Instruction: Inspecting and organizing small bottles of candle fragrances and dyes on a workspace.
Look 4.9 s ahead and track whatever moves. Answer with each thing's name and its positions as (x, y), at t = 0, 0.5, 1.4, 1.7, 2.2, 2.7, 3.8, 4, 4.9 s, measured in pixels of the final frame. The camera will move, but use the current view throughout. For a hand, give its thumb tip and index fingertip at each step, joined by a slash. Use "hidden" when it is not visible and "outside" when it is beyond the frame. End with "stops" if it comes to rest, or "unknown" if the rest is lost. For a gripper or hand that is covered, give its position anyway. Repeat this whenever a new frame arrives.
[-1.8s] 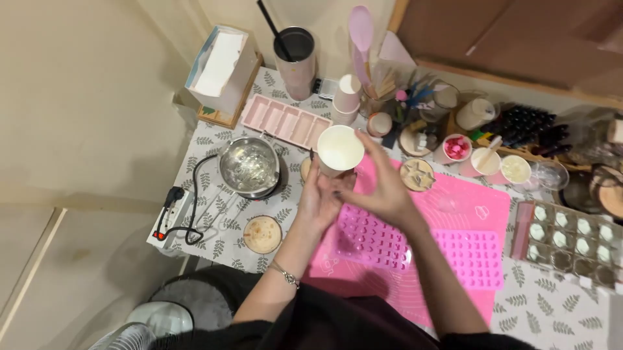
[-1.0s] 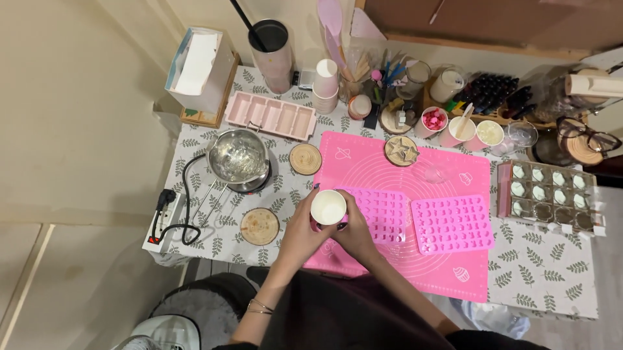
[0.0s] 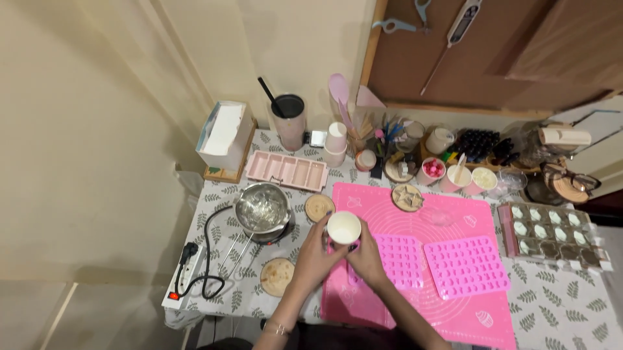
white paper cup: (344, 229) (356, 224) (353, 195) (357, 193) stops
stained wood-slice coaster: (277, 276) (277, 276) (277, 276) (277, 276) (280, 279) (300, 270) (313, 277) stops
ringed wood-slice coaster: (318, 207) (318, 207) (318, 207) (318, 207) (314, 210) (318, 227) (321, 237) stops
left hand: (349, 248)/(329, 213) (348, 250)/(330, 218) (324, 257)/(309, 238) (309, 277)/(289, 262) (291, 288)/(261, 266) (308, 287)/(279, 249) (429, 242)/(410, 205) (436, 237)/(422, 209) (423, 232)/(419, 210)
right hand: (332, 245)/(352, 216) (345, 240)/(371, 209) (345, 207)/(363, 182) (348, 211)/(376, 184) (312, 227)/(323, 200) (316, 244)/(330, 216) (414, 245)/(407, 221) (433, 243)/(424, 215) (432, 256)/(415, 224)

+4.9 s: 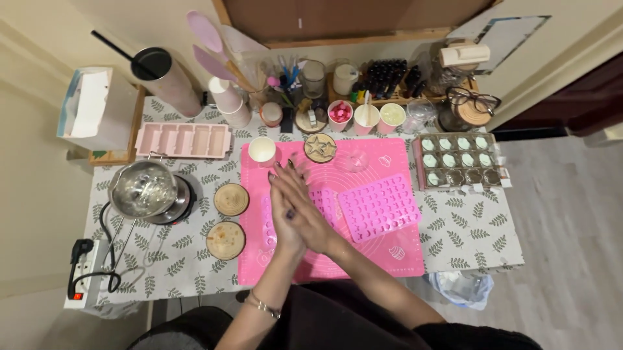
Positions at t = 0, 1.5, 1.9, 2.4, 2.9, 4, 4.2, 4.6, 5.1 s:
small teal-label bottle: hidden hidden hidden hidden hidden (388, 35) (373, 45) (347, 68) (349, 77)
left hand: (278, 185)/(286, 160) (266, 180)/(229, 165) (300, 155)/(275, 129) (317, 145)/(326, 137) (312, 153)/(321, 154) (333, 111)/(326, 83) (343, 123)/(321, 84) (337, 135)/(307, 94) (341, 133)/(345, 111)
right hand: (284, 207)/(270, 177) (363, 145)/(352, 146) (371, 124)/(368, 129) (333, 156)/(318, 161) (339, 159)/(339, 161) (397, 99)/(406, 62) (389, 114)/(395, 71) (382, 115)/(381, 83) (390, 97)/(385, 75)

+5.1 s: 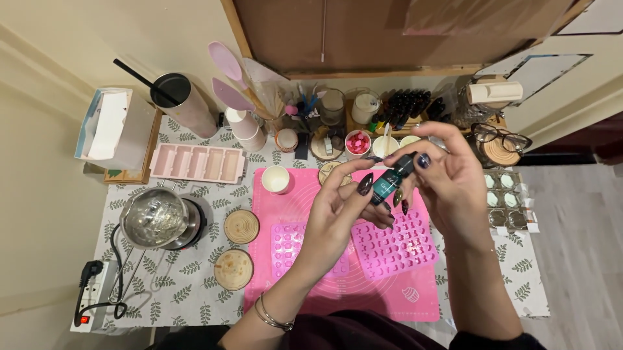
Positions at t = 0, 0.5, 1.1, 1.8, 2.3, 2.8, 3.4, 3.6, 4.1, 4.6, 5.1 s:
small teal-label bottle: (392, 179) (383, 177) (393, 193) stops
small green-label bottle: hidden hidden hidden hidden hidden (412, 114) (408, 174) (409, 178) (415, 183) (427, 185) (408, 193)
left hand: (366, 190)/(371, 164) (369, 198)/(353, 160) (347, 181)/(351, 186) (339, 180)/(319, 148) (338, 179)/(320, 150) (351, 175)/(345, 146) (375, 209)/(376, 180) (376, 211)/(376, 183) (376, 209)/(362, 173) (365, 207)/(348, 167) (357, 201)/(343, 167)
right hand: (423, 157)/(417, 130) (395, 177)/(394, 148) (390, 193)/(394, 180) (389, 119)/(387, 108) (384, 119)/(383, 109) (423, 131)/(418, 120) (421, 189)/(416, 166) (422, 187)/(414, 164) (428, 186)/(414, 164) (431, 185)/(434, 183) (400, 196)/(408, 188)

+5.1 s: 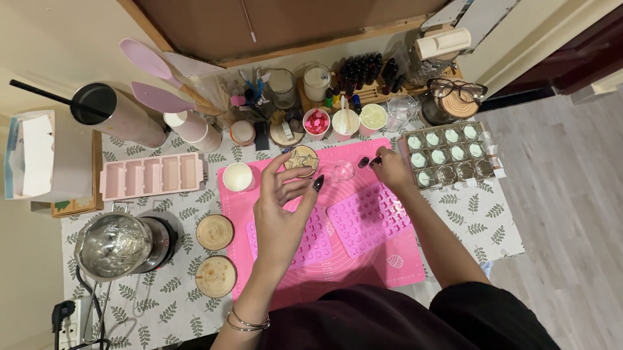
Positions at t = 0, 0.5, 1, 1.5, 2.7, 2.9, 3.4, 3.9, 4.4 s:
small green-label bottle: (376, 162) (381, 145) (361, 168) (382, 165) (378, 153) stops
left hand: (312, 187)/(290, 154) (320, 185)/(306, 151) (346, 193)/(345, 194) (321, 181)/(318, 165) (311, 134)/(309, 120) (307, 139)/(305, 122) (305, 139)/(301, 122) stops
right hand: (373, 164)/(379, 155) (393, 147)/(389, 144) (368, 168)/(362, 162) (380, 168)/(386, 155) (333, 75)/(328, 66) (337, 85)/(337, 69) (333, 83)/(337, 73) (358, 69)/(358, 56) (377, 53)/(373, 45)

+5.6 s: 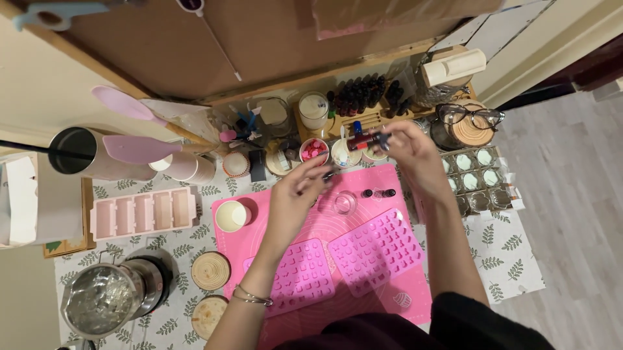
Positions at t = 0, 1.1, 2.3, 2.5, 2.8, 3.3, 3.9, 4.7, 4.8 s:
small red-label bottle: (367, 141) (340, 115) hidden hidden hidden hidden hidden hidden hidden
small blue-label bottle: (357, 127) hidden (373, 112) (366, 110) (349, 124) hidden hidden hidden hidden
left hand: (320, 178)/(321, 157) (302, 194)/(283, 166) (293, 192)/(277, 168) (296, 192)/(279, 167) (296, 193)/(278, 169) (295, 193)/(276, 169) (289, 193)/(271, 169) (303, 197)/(301, 167) (301, 200)/(295, 165)
right hand: (385, 143)/(383, 130) (339, 119)/(342, 109) (383, 116)/(378, 105) (377, 114)/(371, 102) (352, 127)/(352, 116) (333, 119)/(344, 114) (379, 87)/(375, 81) (345, 191)/(337, 181) (346, 191)/(338, 180)

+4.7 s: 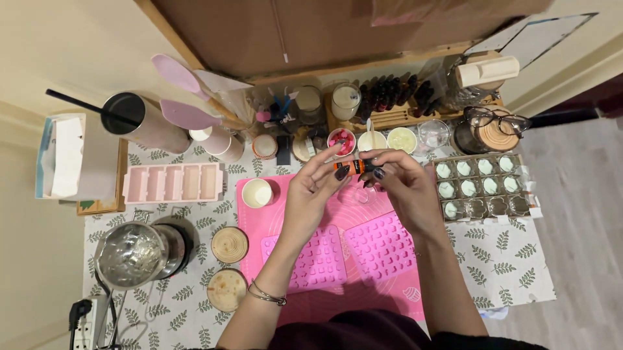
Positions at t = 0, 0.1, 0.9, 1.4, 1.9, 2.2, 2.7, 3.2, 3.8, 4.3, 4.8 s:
small teal-label bottle: (392, 187) (392, 187) (392, 187) (392, 187) (392, 187) (392, 187) (394, 187) (412, 164) hidden hidden (281, 208)
small orange-label bottle: (353, 167) (356, 166) (409, 179) (426, 176) (405, 200) (395, 200) (403, 191) (417, 174) hidden hidden (288, 211)
left hand: (341, 175)/(341, 147) (340, 177)/(337, 143) (323, 178)/(330, 186) (327, 174)/(332, 180) (311, 180)/(317, 177) (308, 183)/(314, 185) (312, 185)/(318, 187) (301, 185)/(313, 198) (243, 199)/(258, 206) (226, 207)/(239, 212) (227, 206)/(240, 218)
right hand: (380, 174)/(375, 163) (382, 174)/(376, 162) (420, 163)/(419, 167) (443, 170)/(437, 176) (407, 204)/(411, 196) (389, 200)/(394, 193) (394, 184)/(395, 177) (428, 151)/(415, 149) (293, 190)/(292, 188) (287, 204)/(280, 183) (382, 192)/(391, 178)

